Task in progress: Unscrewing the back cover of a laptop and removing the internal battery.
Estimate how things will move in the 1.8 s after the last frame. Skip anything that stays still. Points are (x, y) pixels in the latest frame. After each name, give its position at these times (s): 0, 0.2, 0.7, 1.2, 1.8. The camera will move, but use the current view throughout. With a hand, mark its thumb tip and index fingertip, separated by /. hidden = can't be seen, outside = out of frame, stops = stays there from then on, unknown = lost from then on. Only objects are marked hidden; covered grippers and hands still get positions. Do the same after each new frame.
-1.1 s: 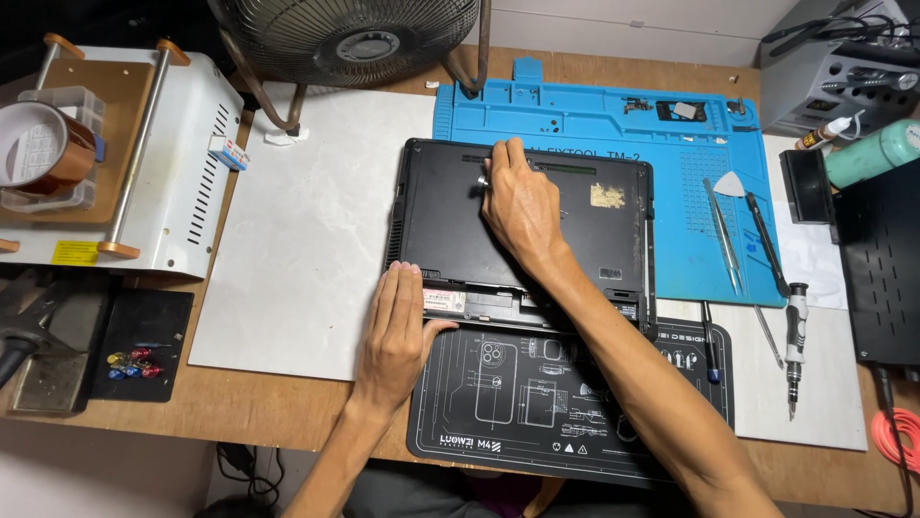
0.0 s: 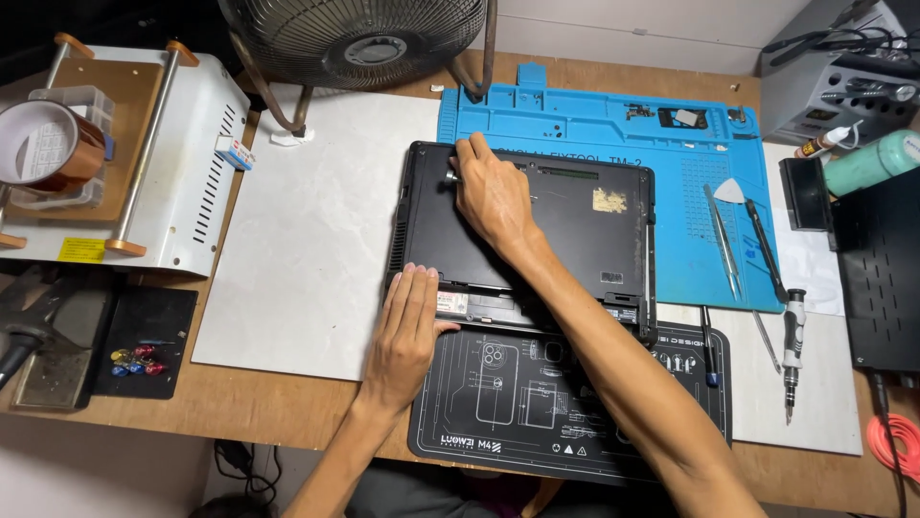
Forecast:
small metal screwdriver: (451, 176) (449, 181) (463, 223) (504, 247) (610, 156)
left hand: (458, 321)/(436, 276) (458, 321)/(441, 277) (458, 322)/(440, 276) (459, 321)/(439, 274) (478, 335)/(471, 286)
right hand: (456, 160)/(461, 153) (453, 164)/(460, 154) (466, 209)/(477, 176) (505, 238)/(516, 200) (584, 157)/(583, 149)

